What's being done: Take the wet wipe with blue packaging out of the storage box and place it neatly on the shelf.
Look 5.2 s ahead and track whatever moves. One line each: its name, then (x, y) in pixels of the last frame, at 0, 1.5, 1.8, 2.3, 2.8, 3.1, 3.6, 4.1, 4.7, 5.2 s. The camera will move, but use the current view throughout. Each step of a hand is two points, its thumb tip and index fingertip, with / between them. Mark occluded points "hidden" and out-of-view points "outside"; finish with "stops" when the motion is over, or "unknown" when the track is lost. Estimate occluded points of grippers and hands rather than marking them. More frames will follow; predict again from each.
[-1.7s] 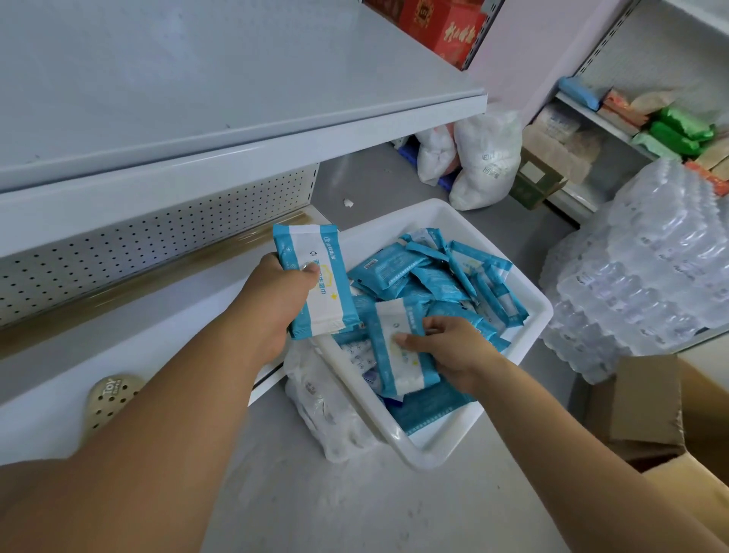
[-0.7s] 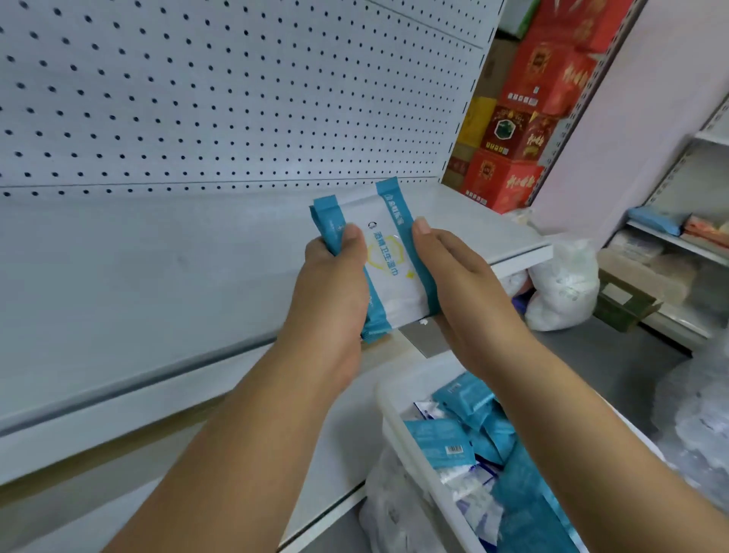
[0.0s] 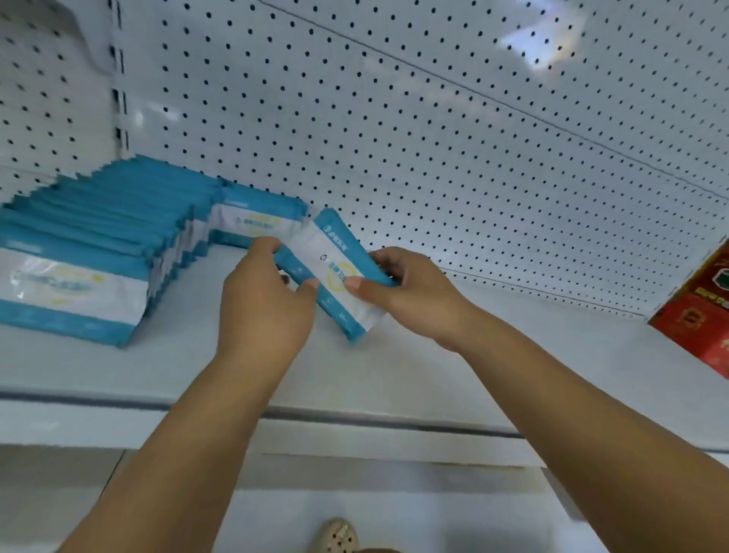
blue wet wipe pack: (336, 274) (248, 231) (261, 236) (261, 236) hidden hidden hidden hidden hidden hidden
left hand: (311, 274)/(291, 246) (201, 273)/(108, 220) (284, 274)/(229, 211) (466, 367)/(439, 308) (666, 542)/(641, 482) outside outside outside outside outside
right hand: (347, 280)/(356, 267) (273, 235)/(289, 199) (329, 279)/(337, 234) (491, 357)/(500, 317) outside outside outside outside outside outside

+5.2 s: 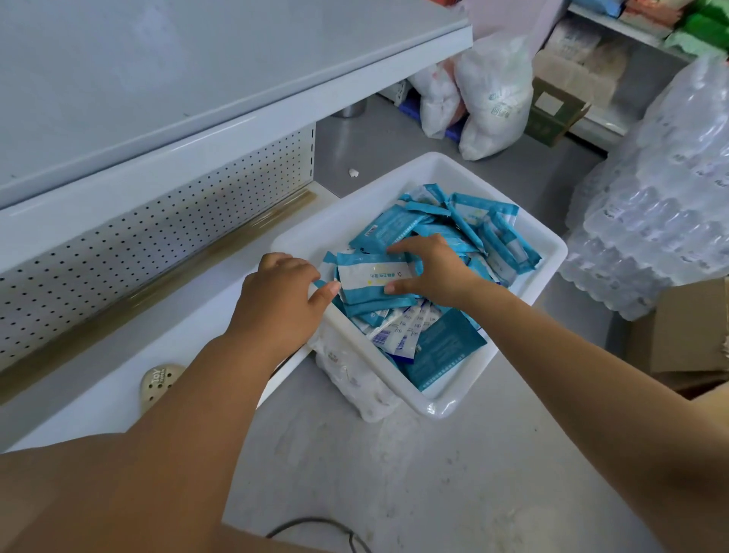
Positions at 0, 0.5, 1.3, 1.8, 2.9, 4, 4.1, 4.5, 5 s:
stack of blue wet wipe packs: (376, 280) (371, 287) (372, 246) (318, 244) (285, 258) (268, 249) (271, 251) (296, 251) (217, 225)
blue wet wipe pack: hidden hidden hidden hidden (362, 312) (356, 290) (370, 275) (337, 248) (234, 233)
left hand: (333, 278)/(315, 272) (336, 277)/(318, 281) (334, 246)/(347, 244) (324, 236)/(323, 236) (278, 223)/(295, 234) (258, 235)/(262, 237) (262, 237)/(265, 237) (305, 223)/(316, 227) (228, 191)/(239, 205)
right hand: (385, 292)/(388, 252) (370, 313)/(386, 270) (400, 238)/(392, 252) (393, 240)/(361, 256) (358, 234)/(351, 250) (366, 291)/(378, 296) (379, 272)/(390, 278) (348, 247)/(364, 233) (254, 137)/(294, 115)

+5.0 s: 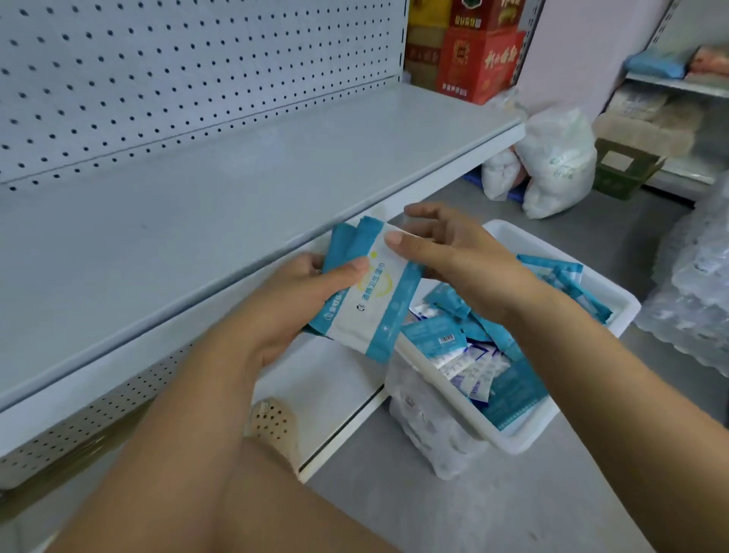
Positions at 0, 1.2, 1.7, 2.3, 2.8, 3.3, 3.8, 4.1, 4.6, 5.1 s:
stack of blue wet wipe packs: (355, 285) outside outside outside outside outside hidden hidden hidden hidden
blue wet wipe pack: (371, 290) outside outside outside outside stops
blue wet wipe pack: (450, 300) (450, 300) (450, 300) (450, 300) (450, 300) (450, 300) (450, 300) (450, 300) (450, 286) (430, 294)
left hand: (365, 265)/(367, 272) outside outside outside outside (164, 223)/(125, 199) (411, 287)/(394, 272) (413, 311)/(388, 284) (418, 306)/(392, 292) (423, 290)/(422, 289)
right hand: (386, 236)/(399, 215) outside outside outside outside (271, 218)/(268, 188) (471, 289)/(470, 270) (465, 308)/(462, 284) (463, 288)/(462, 284) (441, 279)/(441, 294)

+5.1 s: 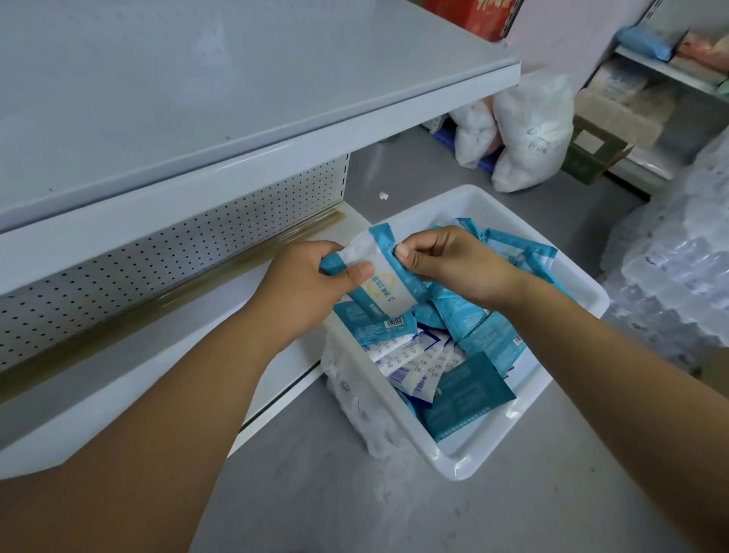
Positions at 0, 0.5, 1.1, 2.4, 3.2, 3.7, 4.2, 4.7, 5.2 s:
blue wet wipe pack: (376, 274) (317, 289) (318, 271) hidden hidden hidden hidden hidden hidden
blue wet wipe pack: (412, 283) (405, 280) (421, 243) hidden hidden hidden hidden hidden hidden
left hand: (369, 265)/(368, 264) (312, 277)/(298, 265) (311, 263)/(302, 251) unknown
right hand: (395, 252)/(392, 272) (404, 306)/(406, 273) (465, 207)/(438, 225) unknown

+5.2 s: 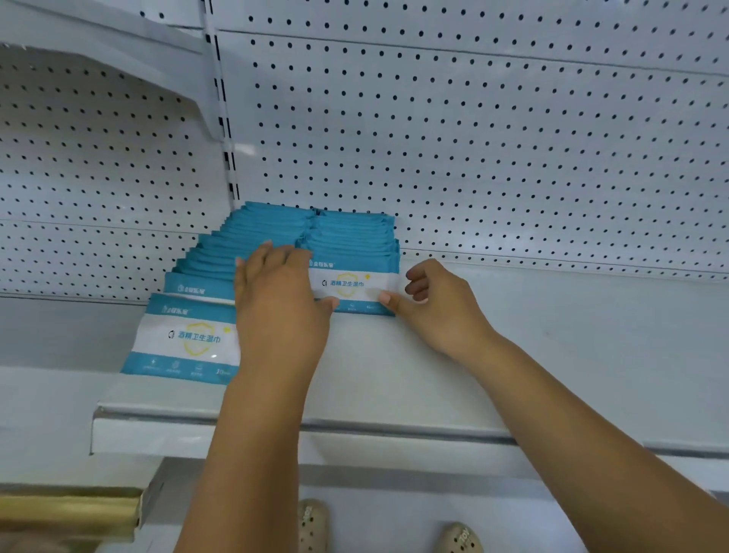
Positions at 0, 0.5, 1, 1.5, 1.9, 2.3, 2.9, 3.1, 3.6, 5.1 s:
blue wet wipe pack: (352, 284) (367, 288) hidden hidden hidden hidden hidden hidden hidden hidden
left hand: (332, 297)/(303, 252) (569, 328)/(540, 283) outside outside outside outside outside outside outside outside
right hand: (378, 296)/(405, 279) (582, 345)/(580, 305) outside outside outside outside outside outside outside outside

